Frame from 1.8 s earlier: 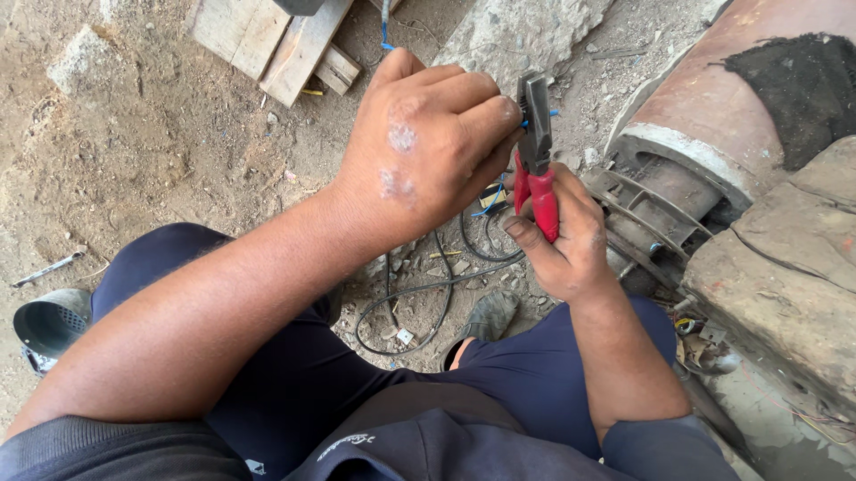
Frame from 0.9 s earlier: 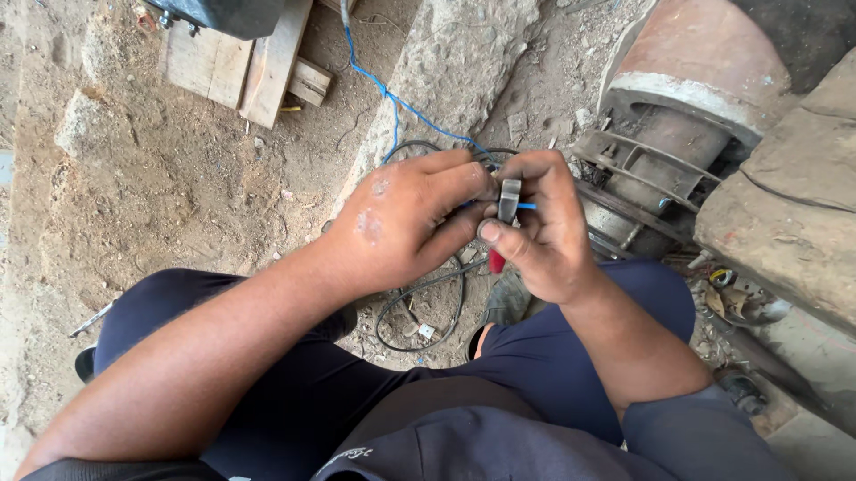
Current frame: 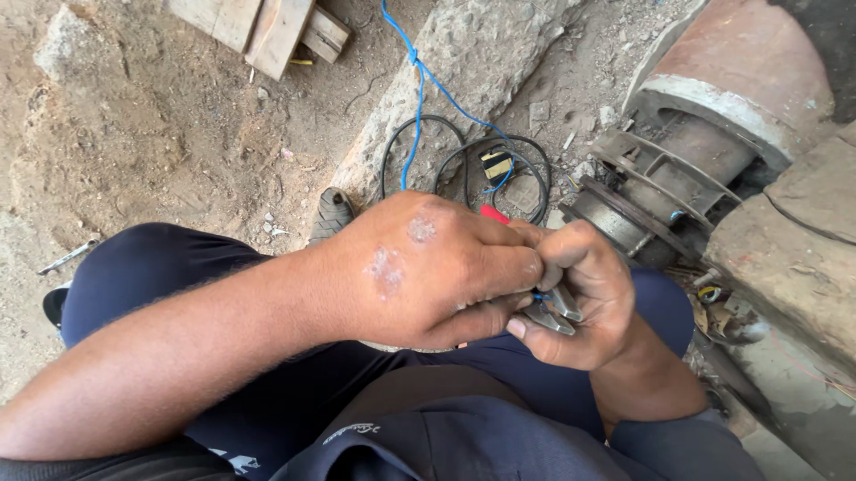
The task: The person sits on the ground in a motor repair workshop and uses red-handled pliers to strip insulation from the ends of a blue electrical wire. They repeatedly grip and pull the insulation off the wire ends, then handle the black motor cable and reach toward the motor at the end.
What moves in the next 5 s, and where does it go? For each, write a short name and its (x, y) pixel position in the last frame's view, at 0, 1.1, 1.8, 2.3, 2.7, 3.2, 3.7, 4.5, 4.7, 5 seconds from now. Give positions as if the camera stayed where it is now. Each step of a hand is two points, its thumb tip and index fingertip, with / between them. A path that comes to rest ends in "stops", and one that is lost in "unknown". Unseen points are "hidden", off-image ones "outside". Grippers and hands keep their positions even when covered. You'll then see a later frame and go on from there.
red-handled pliers: (542, 294) (544, 295) (535, 319) (529, 319) (535, 319) (538, 308) (544, 300) (536, 269) (543, 264) (554, 267)
blue electrical wire: (535, 297) (522, 316) (504, 343) (495, 344) (500, 342) (502, 331) (503, 322) (512, 252) (520, 251) (533, 255)
left hand: (498, 322)/(516, 282) (499, 335)/(483, 309) (485, 367)/(463, 345) (475, 364)/(443, 353) (482, 359)/(462, 352) (486, 346)/(457, 342) (483, 337)/(444, 333) (497, 272)/(481, 249) (503, 267)/(491, 248) (511, 277)/(507, 247)
right hand: (516, 321)/(548, 282) (492, 345)/(537, 306) (509, 358)/(526, 352) (498, 360)/(515, 349) (500, 356)/(519, 349) (504, 350)/(521, 338) (513, 345)/(527, 327) (515, 281)/(528, 220) (520, 286)/(541, 219) (528, 305)/(544, 238)

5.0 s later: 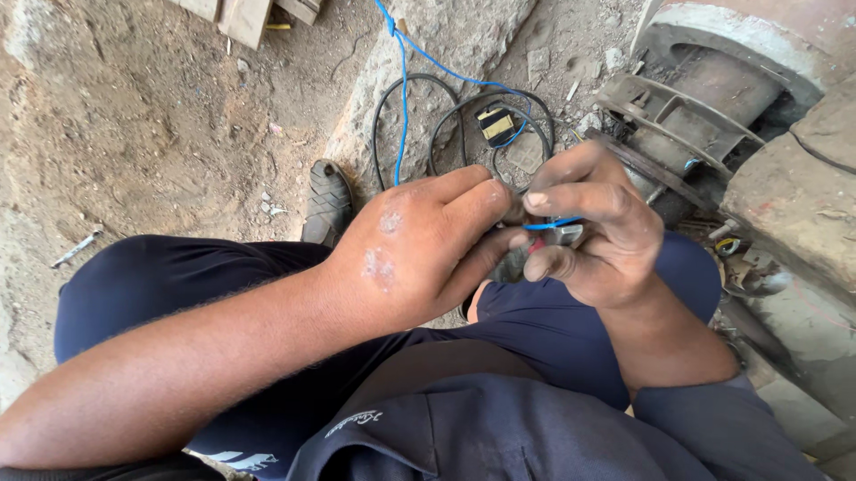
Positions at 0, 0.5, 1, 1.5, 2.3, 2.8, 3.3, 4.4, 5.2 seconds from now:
red-handled pliers: (555, 237) (549, 238) (555, 223) (630, 248) (579, 72) (543, 129) (570, 202) (584, 255) (579, 238)
blue electrical wire: (531, 226) (534, 230) (538, 224) (478, 141) (420, 72) (458, 92) (532, 230) (548, 308) (541, 289)
small piece of blue insulation: hidden hidden hidden (512, 118) (451, 19) (506, 77) (599, 237) (612, 329) (603, 303)
left hand: (509, 250)/(503, 218) (522, 248)/(525, 215) (520, 239)/(508, 222) (453, 152)/(466, 175) (409, 96)/(398, 81) (437, 105)/(422, 104) (507, 247)/(513, 205) (496, 330)/(529, 281) (488, 315)/(541, 251)
right hand: (529, 279)/(543, 205) (514, 276)/(535, 193) (534, 268)/(602, 137) (591, 233)/(616, 198) (543, 138)/(542, 114) (499, 160)/(536, 87) (516, 183)/(554, 155) (527, 215)/(582, 200) (526, 204)/(580, 192)

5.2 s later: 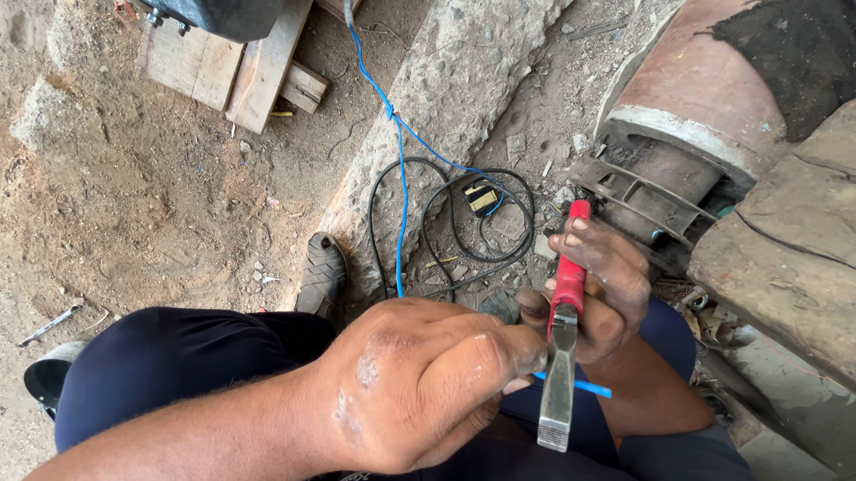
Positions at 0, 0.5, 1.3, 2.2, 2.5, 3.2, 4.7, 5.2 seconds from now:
red-handled pliers: (564, 318) (557, 307) (543, 306) (526, 327) (527, 341) (538, 348) (527, 277) (518, 269)
blue electrical wire: (538, 375) (529, 352) (526, 322) (517, 360) (514, 376) (520, 389) (511, 300) (493, 300)
small piece of blue insulation: (593, 389) (586, 357) (567, 325) hidden hidden hidden hidden hidden
left hand: (491, 399)/(536, 344) (501, 375)/(527, 335) (510, 339)/(491, 315) (500, 380)/(474, 375) (498, 396)/(468, 395) (492, 415)/(462, 408) (493, 318)/(494, 313) (481, 317)/(473, 316)
right hand: (516, 286)/(562, 279) (515, 304)/(584, 287) (501, 326)/(550, 297) (503, 369)/(529, 351) (506, 386)/(528, 365) (514, 402)/(540, 377) (617, 208)/(551, 209) (584, 237)/(576, 184)

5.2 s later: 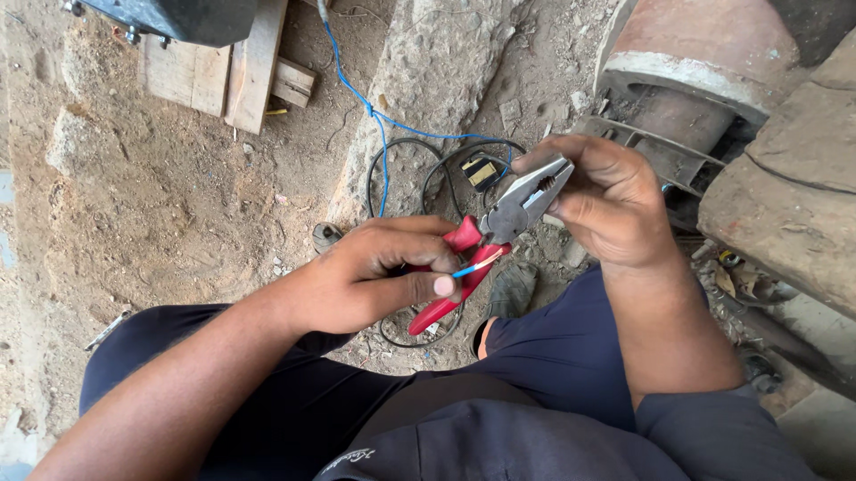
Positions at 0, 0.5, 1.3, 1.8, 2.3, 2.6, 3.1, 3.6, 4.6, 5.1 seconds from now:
red-handled pliers: (490, 238) (451, 187) (438, 252) (441, 136) (420, 164) (430, 176) (423, 130) (437, 147) stops
blue electrical wire: (463, 271) (426, 220) (439, 228) (447, 166) (426, 155) (435, 173) (425, 155) (438, 172) (437, 175) (433, 169)
small piece of blue insulation: hidden (529, 3) (368, 21) stops
left hand: (451, 289)/(446, 289) (412, 240)/(412, 253) (419, 232)/(416, 252) (431, 184)/(417, 169) (402, 165)/(414, 157) (413, 184)/(423, 170) (409, 169)/(406, 156) (418, 189)/(416, 171) stops
right hand: (560, 198)/(546, 143) (580, 127)/(582, 77) (465, 232)/(453, 216) (458, 162)/(464, 160) (453, 175)/(442, 140) (458, 172)/(466, 158) (467, 161)/(482, 119) (464, 165)/(470, 168) (470, 164)/(468, 184) (461, 174)/(463, 153)

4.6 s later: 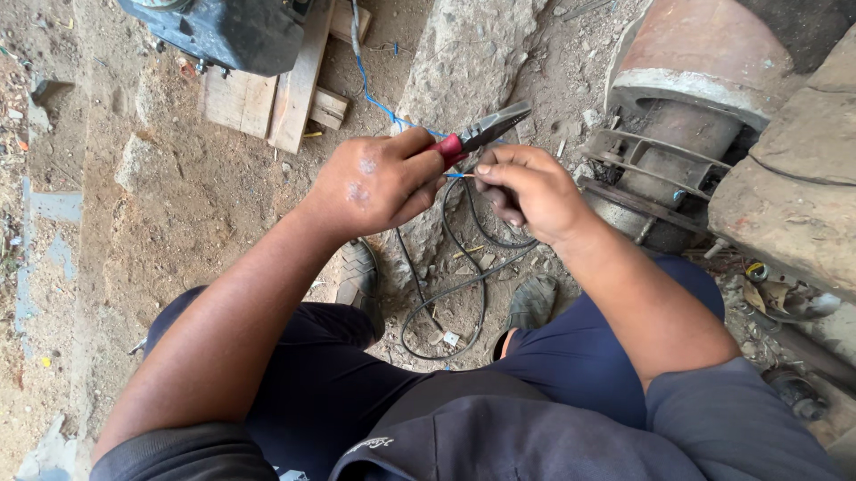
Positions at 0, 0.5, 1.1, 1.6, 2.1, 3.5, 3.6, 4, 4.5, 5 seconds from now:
red-handled pliers: (453, 147) (453, 152) (453, 153) (472, 139) (553, 94) (519, 142) (525, 141) (544, 149) (515, 141) (503, 145)
blue electrical wire: (455, 175) (450, 167) (452, 172) (449, 153) (299, 66) (375, 103) (367, 108) (459, 212) stops
blue electrical wire: (436, 134) (436, 134) (436, 134) (436, 134) (436, 134) (470, 190) (474, 189) (498, 207) (486, 225) (425, 113)
left hand: (432, 186)/(435, 171) (435, 180)/(431, 170) (437, 184)/(433, 174) (444, 166)/(435, 180) (309, 96)/(327, 126) (372, 94)/(381, 107) (349, 79)/(364, 117) (452, 201)/(454, 173) (469, 253)/(492, 235) (420, 131)/(429, 142)
right hand: (485, 167)/(484, 186) (476, 171)/(477, 150) (528, 128)/(502, 166) (483, 159)/(468, 137) (555, 103)/(540, 89) (521, 167)/(500, 143) (527, 168)/(505, 143) (548, 178)/(525, 153) (513, 153)/(497, 136) (495, 165)/(499, 149)

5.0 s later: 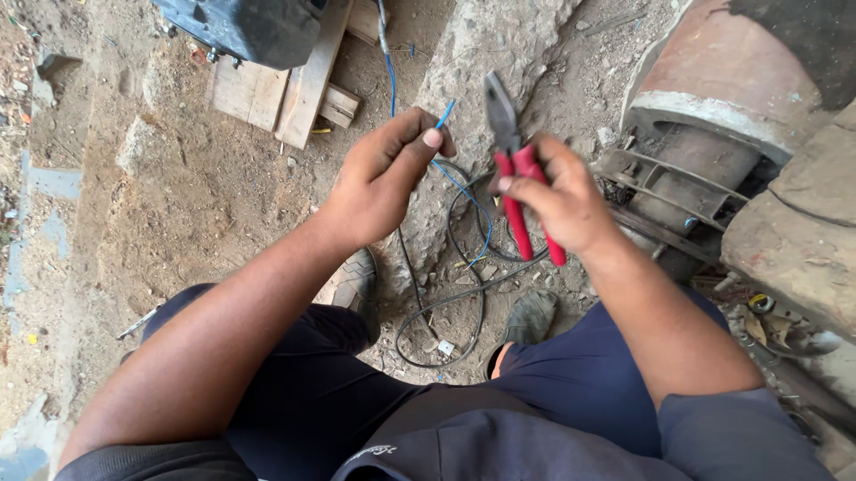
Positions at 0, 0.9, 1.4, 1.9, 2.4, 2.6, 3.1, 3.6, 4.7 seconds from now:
red-handled pliers: (516, 160) (492, 135) (472, 150) (479, 159) (475, 162) (481, 162) (483, 166) (476, 156) (562, 217)
blue electrical wire: (440, 124) (393, 86) (431, 109) (432, 128) (423, 125) (429, 122) (434, 134) (437, 123) (472, 236)
left hand: (433, 141)/(441, 153) (393, 103)/(395, 113) (432, 123)/(423, 123) (431, 145)/(429, 134) (433, 141)/(417, 137) (434, 140)/(427, 130) (438, 150)/(429, 138) (440, 135)/(422, 126) (500, 264)/(499, 236)
right hand: (506, 180)/(512, 164) (498, 193)/(480, 171) (476, 218)/(475, 197) (480, 217)/(482, 185) (477, 218)/(483, 194) (480, 219)/(480, 186) (486, 220)/(490, 189) (470, 215)/(475, 154) (528, 252)/(549, 165)

